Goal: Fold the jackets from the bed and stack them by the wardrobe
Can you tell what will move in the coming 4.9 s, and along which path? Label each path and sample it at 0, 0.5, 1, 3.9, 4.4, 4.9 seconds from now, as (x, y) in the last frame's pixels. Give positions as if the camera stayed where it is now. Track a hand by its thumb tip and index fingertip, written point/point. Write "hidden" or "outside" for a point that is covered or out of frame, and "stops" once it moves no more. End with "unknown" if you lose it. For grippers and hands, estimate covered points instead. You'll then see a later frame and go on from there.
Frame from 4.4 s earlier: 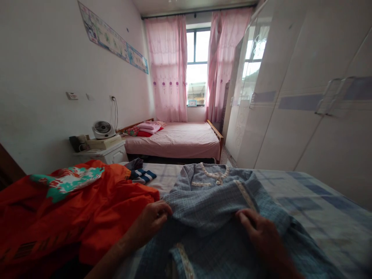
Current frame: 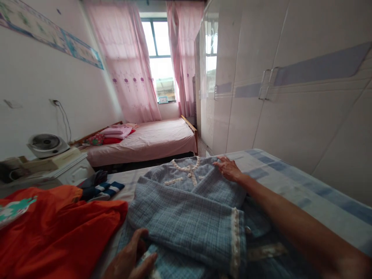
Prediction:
light blue tweed jacket: (195, 217) (197, 209) (195, 209) (192, 208) (196, 216) (193, 224)
left hand: (152, 252)/(150, 234) (157, 225)/(159, 208) (156, 220)/(153, 207) (209, 248)/(216, 243) (212, 248)/(221, 244) (202, 246)/(207, 231)
right hand: (220, 168)/(214, 165) (222, 162)/(224, 161) (246, 181)/(235, 175) unknown

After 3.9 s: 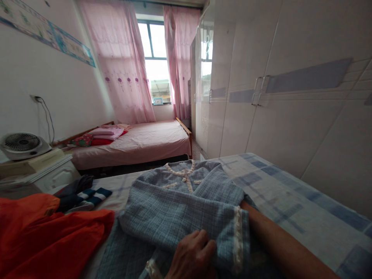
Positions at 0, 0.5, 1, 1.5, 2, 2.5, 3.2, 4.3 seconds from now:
light blue tweed jacket: (186, 217) (190, 226) (186, 236) (189, 237) (190, 216) (186, 213) outside outside
left hand: (204, 262)/(211, 255) (207, 263)/(216, 257) (197, 262)/(202, 245) (133, 226)/(132, 221) (148, 180)/(147, 176) (146, 170)/(147, 170) outside (152, 236)/(146, 223)

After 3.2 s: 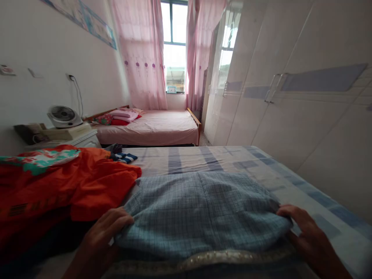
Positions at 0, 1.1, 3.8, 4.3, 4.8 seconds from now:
light blue tweed jacket: (202, 217) (198, 223) (243, 212) (244, 219) (234, 209)
left hand: (118, 237)/(134, 225) (169, 184)/(164, 177) (283, 207)/(280, 200) (229, 195)/(228, 180) (268, 276)/(269, 252)
right hand: (278, 224)/(278, 216) (220, 184)/(225, 176) (303, 208)/(293, 195) (237, 180)/(234, 170) (236, 187)/(235, 177)

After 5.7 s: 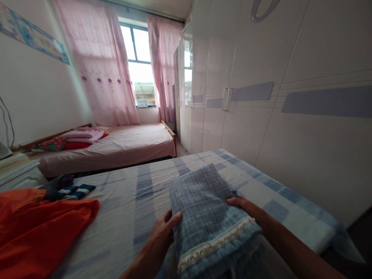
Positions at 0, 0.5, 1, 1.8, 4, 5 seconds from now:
light blue tweed jacket: (209, 213) (230, 157) (228, 166) (224, 167) stops
orange hooded jacket: (38, 229) (38, 229) (38, 229) (38, 229) (140, 220) (140, 209)
right hand: (227, 199)/(222, 198) (241, 146)/(236, 148) (239, 159)/(238, 156) (175, 205)/(174, 198) (175, 186)/(171, 187) (192, 150)/(189, 150)

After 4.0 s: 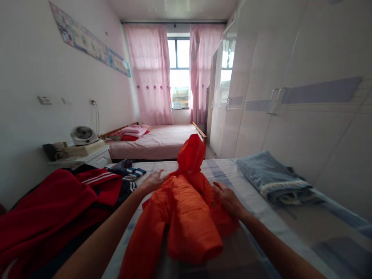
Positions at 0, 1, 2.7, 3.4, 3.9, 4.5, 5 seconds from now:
orange hooded jacket: (185, 205) (186, 195) (183, 188) (195, 205) (198, 211) (197, 211) (196, 221)
left hand: (170, 178)/(169, 175) (133, 169)/(135, 168) (155, 179)/(159, 176) (142, 220)/(150, 207) (158, 243)/(159, 220) (139, 247)/(151, 231) (136, 273)/(145, 277)
right hand: (215, 185)/(210, 185) (234, 153)/(229, 153) (234, 166)/(228, 168) (250, 194)/(250, 185) (252, 242)/(238, 223) (272, 246)/(251, 223) (281, 249)/(263, 238)

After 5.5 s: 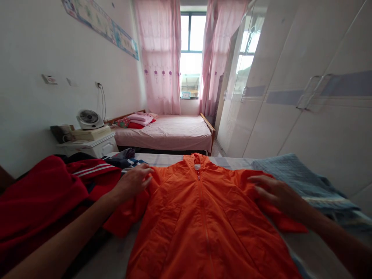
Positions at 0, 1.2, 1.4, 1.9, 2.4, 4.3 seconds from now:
orange hooded jacket: (202, 219) (198, 203) (199, 202) (200, 201) (208, 206) (205, 204)
left hand: (152, 178)/(154, 178) (113, 169)/(117, 168) (98, 159)/(105, 156) (99, 164)/(101, 158) (181, 224)/(188, 200) (166, 171)/(163, 174)
right hand: (257, 189)/(248, 182) (185, 221)/(179, 206) (186, 220)/(180, 205) (186, 220)/(180, 206) (199, 198)/(190, 195) (228, 219)/(220, 200)

